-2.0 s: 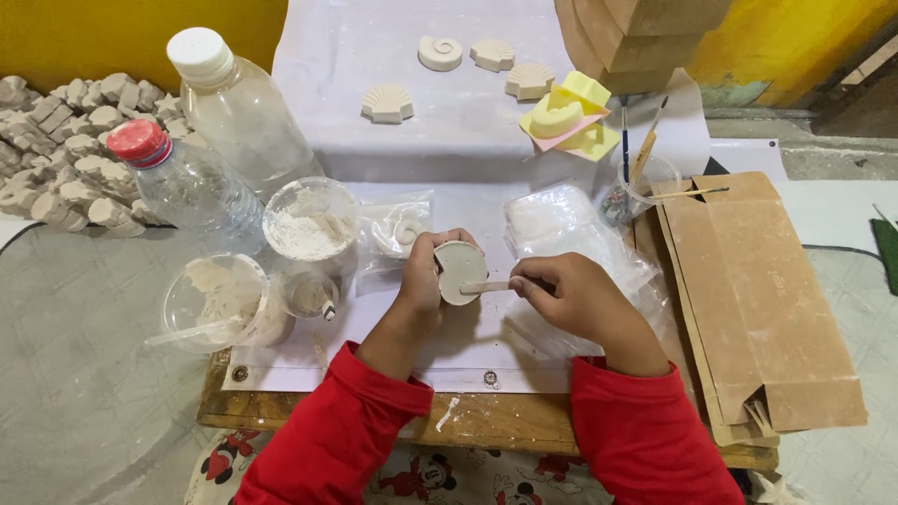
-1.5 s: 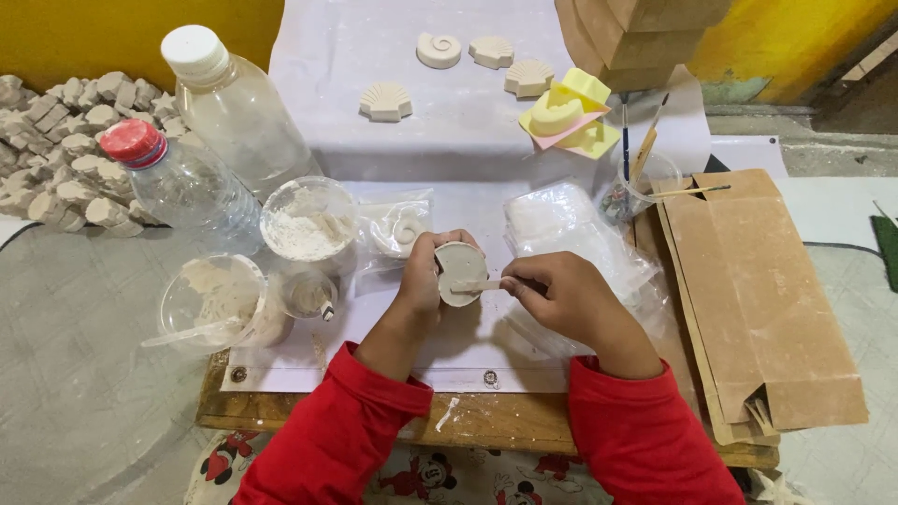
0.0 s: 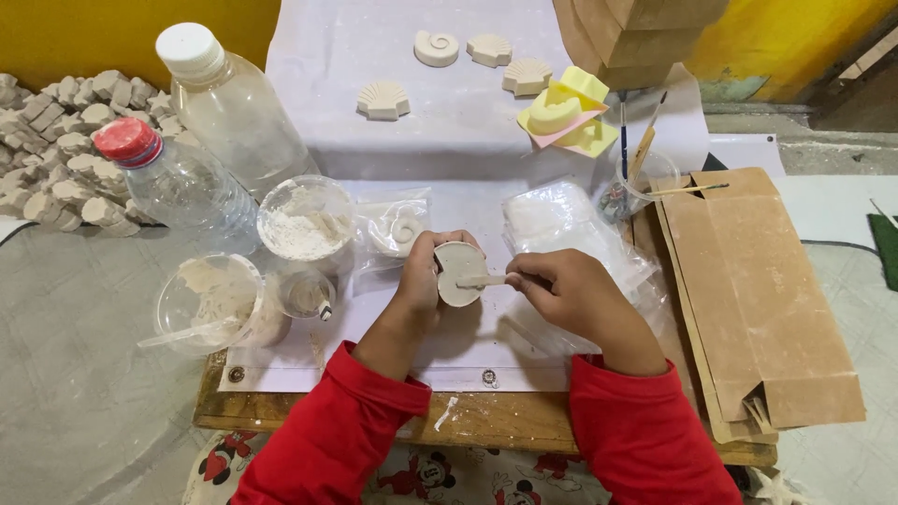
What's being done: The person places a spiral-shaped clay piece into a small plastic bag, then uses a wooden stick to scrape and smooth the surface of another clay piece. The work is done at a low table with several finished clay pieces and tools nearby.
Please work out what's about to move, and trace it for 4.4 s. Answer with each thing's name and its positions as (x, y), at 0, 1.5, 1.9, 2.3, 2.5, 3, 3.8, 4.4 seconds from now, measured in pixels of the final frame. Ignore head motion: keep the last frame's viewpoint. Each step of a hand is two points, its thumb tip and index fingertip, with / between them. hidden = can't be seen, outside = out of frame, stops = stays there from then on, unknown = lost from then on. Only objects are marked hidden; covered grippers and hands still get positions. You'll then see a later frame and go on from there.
flat wooden stick: (485, 281) (480, 263) (485, 268) (486, 258) (486, 269) (487, 246) (478, 273) (487, 273)
left hand: (452, 238)/(478, 259) (432, 232)/(462, 241) (427, 233)/(456, 241) (432, 234)/(458, 244) (428, 232)/(454, 241) (427, 226)/(456, 240) (451, 238)/(471, 256) (457, 240)/(480, 262)
right hand: (519, 281)/(513, 294) (509, 267)/(508, 290) (514, 268)/(513, 292) (515, 260)/(510, 283) (520, 271)/(511, 289) (521, 239)/(505, 254) (512, 266)/(510, 286) (518, 267)/(518, 286)

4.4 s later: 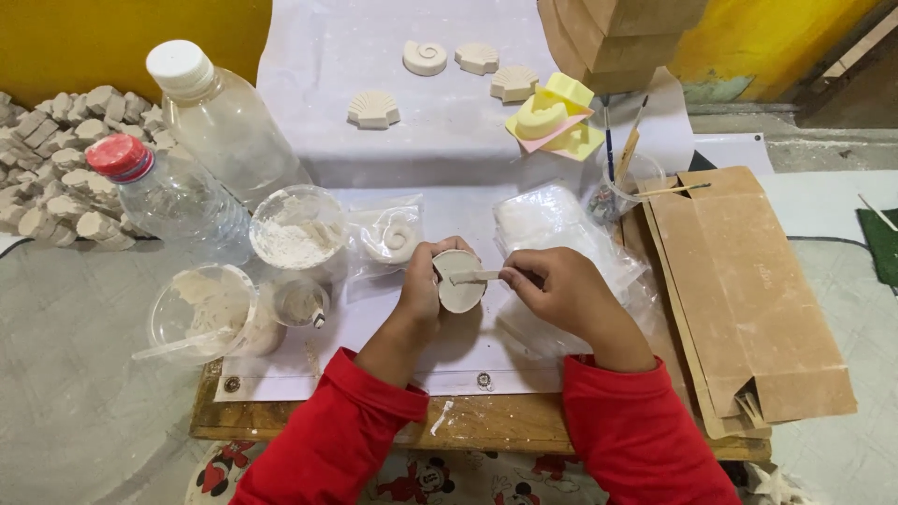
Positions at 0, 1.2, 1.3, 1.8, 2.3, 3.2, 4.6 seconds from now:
flat wooden stick: (478, 276) (483, 280) (481, 269) (486, 263) (483, 263) (486, 259) (465, 271)
left hand: (448, 244)/(471, 265) (457, 250)/(477, 274) (461, 254)/(482, 277) (454, 247)/(473, 271) (451, 247)/(472, 265) (431, 248)/(451, 255) (419, 275)/(439, 259)
right hand: (509, 270)/(509, 288) (513, 274)/(512, 292) (507, 269)/(507, 288) (516, 263)/(520, 286) (510, 265)/(509, 286) (516, 263)/(510, 284) (483, 282)/(475, 297)

